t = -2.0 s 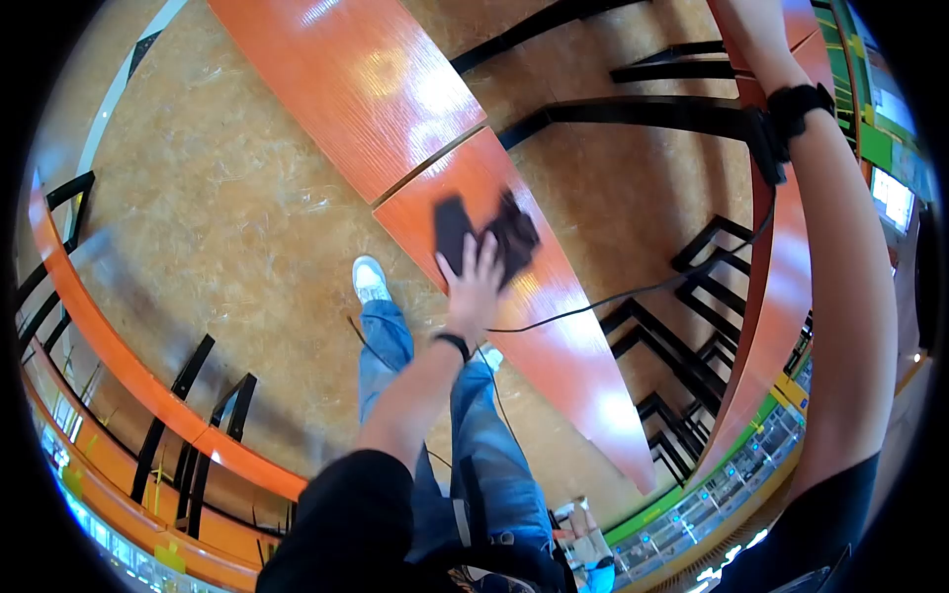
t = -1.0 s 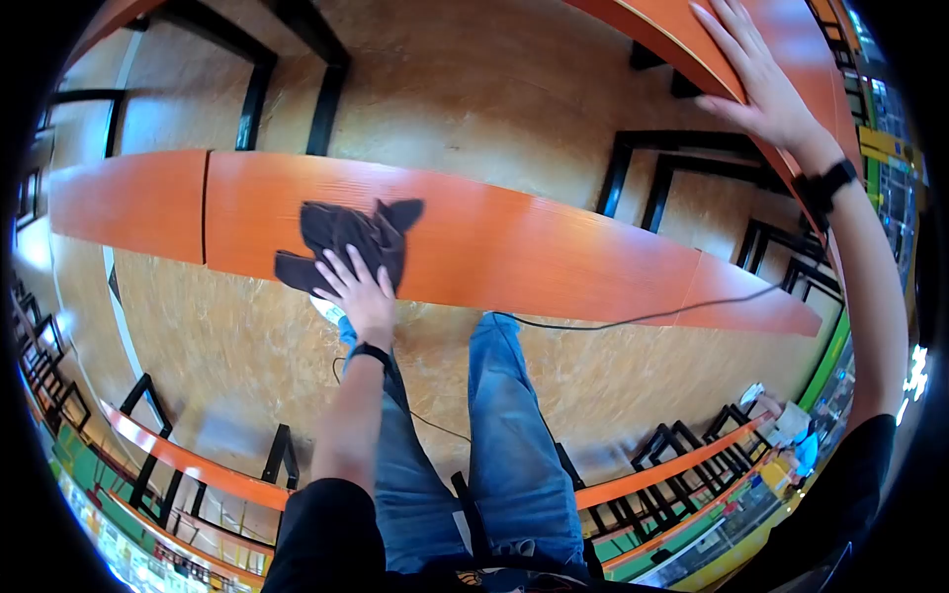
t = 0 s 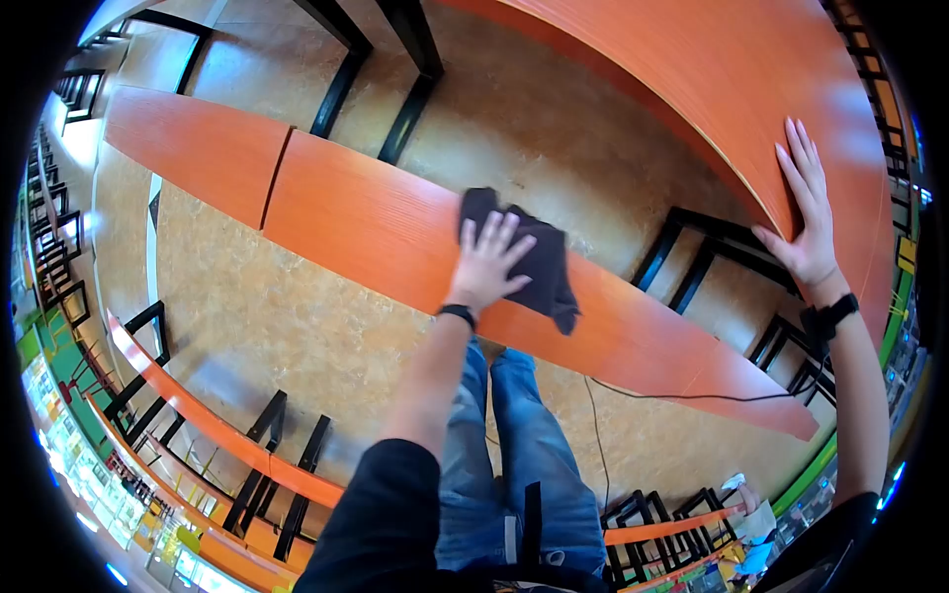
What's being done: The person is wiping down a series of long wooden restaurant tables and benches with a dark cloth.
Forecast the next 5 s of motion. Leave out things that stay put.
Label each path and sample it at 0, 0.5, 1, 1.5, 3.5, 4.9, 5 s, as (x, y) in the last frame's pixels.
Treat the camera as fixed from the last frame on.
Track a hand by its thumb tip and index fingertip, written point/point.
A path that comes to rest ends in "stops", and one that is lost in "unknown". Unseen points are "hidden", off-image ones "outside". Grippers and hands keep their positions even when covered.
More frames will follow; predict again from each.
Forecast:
dark cleaning cloth: (519, 256) (326, 160) (514, 241) (617, 290) hidden (697, 352) (704, 363)
left hand: (524, 274)/(528, 232) (371, 143)/(336, 134) (559, 231)/(526, 211) (633, 331)/(624, 297) unknown
right hand: (762, 219)/(776, 139) (761, 217)/(775, 139) (732, 193)/(745, 105) (661, 100)/outside unknown

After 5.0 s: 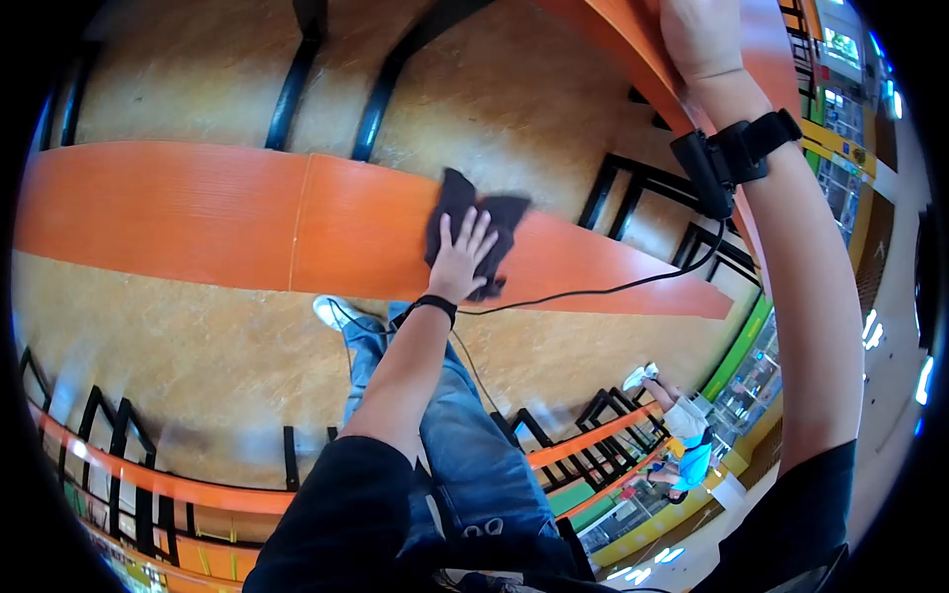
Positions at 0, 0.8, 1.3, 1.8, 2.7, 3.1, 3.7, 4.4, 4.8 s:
dark cleaning cloth: (473, 233) (360, 198) (443, 236) (506, 266) (466, 219) (523, 235) (591, 281) (486, 234) (561, 256)
left hand: (482, 276)/(491, 227) (400, 220)/(374, 183) unknown

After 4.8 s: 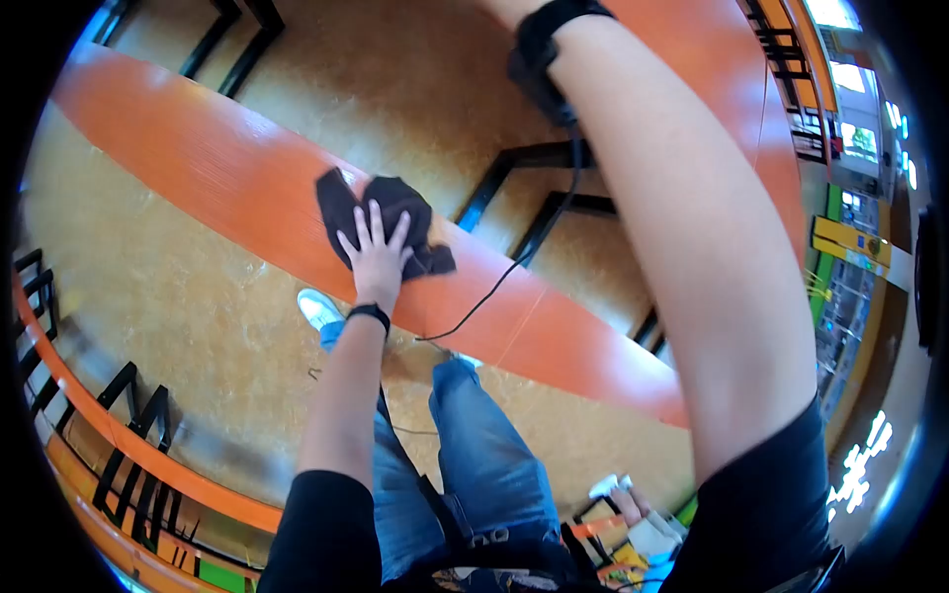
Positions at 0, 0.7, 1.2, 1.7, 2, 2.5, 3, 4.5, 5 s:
dark cleaning cloth: (381, 224) (501, 314) (431, 222) (467, 246) (526, 313) (533, 332) (518, 314) (489, 271) (526, 304)
left hand: (416, 255)/(412, 219) (512, 337)/(514, 304) (446, 223)/(432, 182) (486, 258)/(477, 219) (532, 347)/(544, 314) (524, 361)/(542, 339) (541, 338)/(547, 314) (491, 283)/(499, 243) (531, 328)/(532, 295)
right hand: outside (670, 202)/(679, 144) (683, 212)/(690, 159) (685, 205)/(698, 165) (684, 204)/(694, 164) (682, 199)/(688, 160) (682, 247)/(708, 195) (735, 326)/(753, 292) (743, 328)/(762, 292)

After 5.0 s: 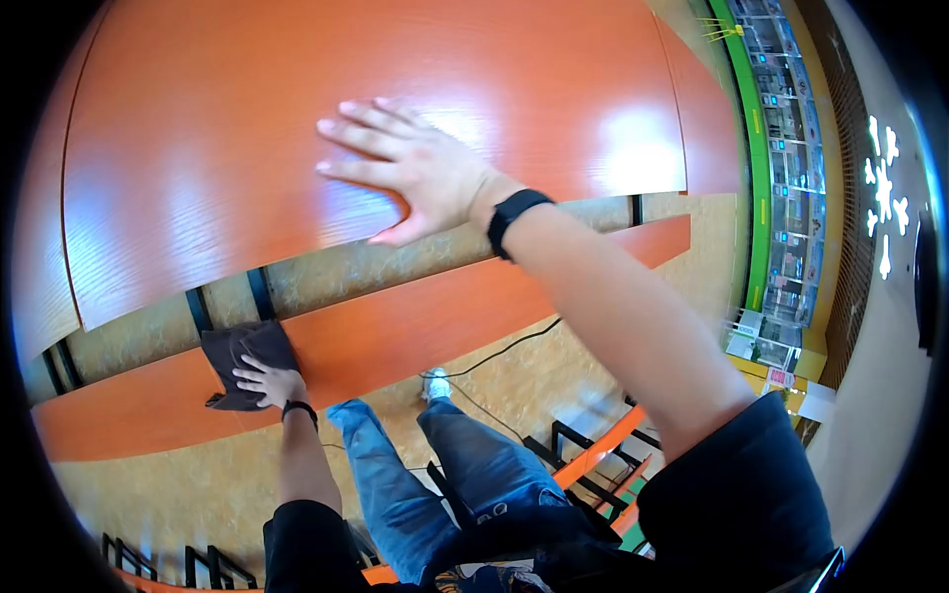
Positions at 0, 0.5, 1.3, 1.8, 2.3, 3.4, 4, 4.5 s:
dark cleaning cloth: (248, 363) (355, 366) (413, 332) (370, 329) (410, 323) (543, 254) (405, 311) (534, 262)
left hand: (277, 371)/(244, 353) (387, 363)/(348, 360) (439, 337)/(410, 315) (399, 334)/(373, 311) (428, 334)/(405, 310) (538, 264)/(535, 235) (423, 312)/(398, 302) (546, 272)/(534, 250)
right hand: (376, 240)/(324, 168) (362, 250)/(320, 169) (378, 247)/(336, 169) (361, 246)/(325, 160) (595, 236)/(589, 176) (642, 199)/(634, 164) (638, 199)/(631, 168) (628, 197)/(627, 165)

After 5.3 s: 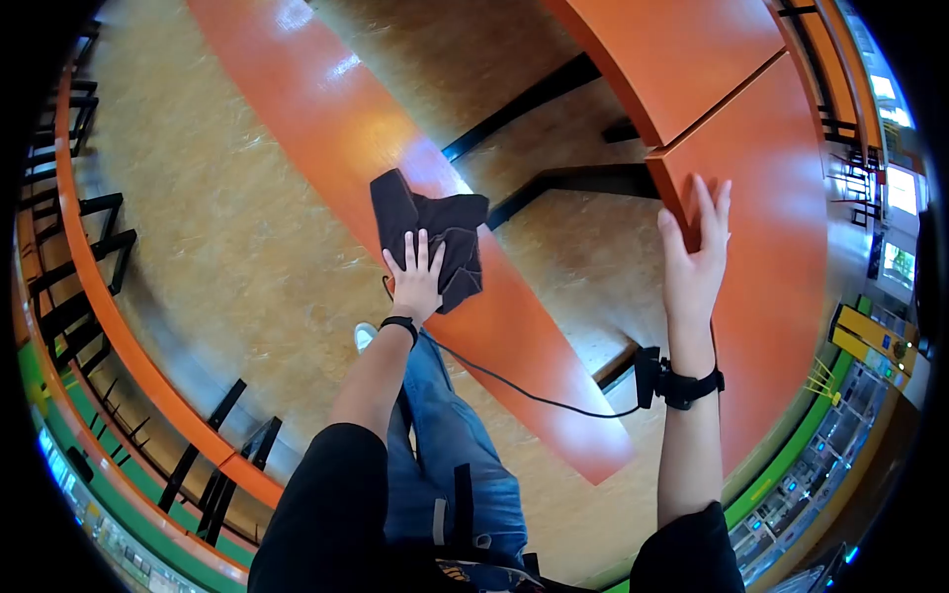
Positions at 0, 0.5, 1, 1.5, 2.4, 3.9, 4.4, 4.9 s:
dark cleaning cloth: (429, 237) (421, 243) (430, 256) (471, 319) (483, 266) hidden hidden (576, 426)
left hand: (435, 289)/(440, 240) (416, 292)/(424, 250) (436, 293)/(447, 240) (488, 354)/(490, 304) (529, 288)/(507, 253) unknown
right hand: (666, 212)/(698, 174) (709, 262)/(738, 231) (695, 326)/(742, 291) (704, 321)/(722, 282) (701, 313)/(723, 282) unknown

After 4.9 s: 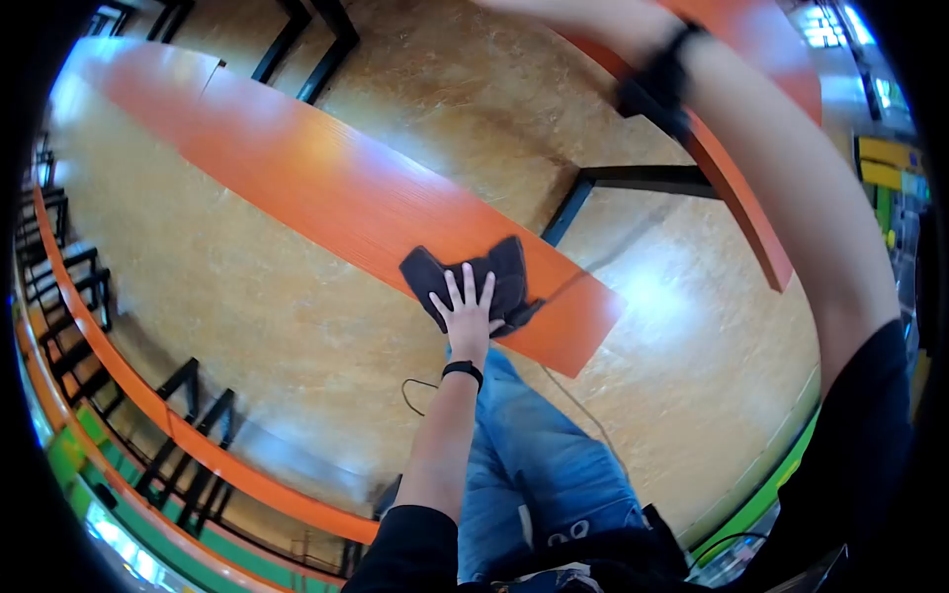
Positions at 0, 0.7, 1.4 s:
dark cleaning cloth: (473, 286) (464, 211) (583, 319)
left hand: (509, 328)/(503, 277) (488, 233)/(469, 181) (599, 336)/(597, 312)
right hand: (518, 14)/outside (678, 131)/(690, 76) (681, 126)/(691, 71)

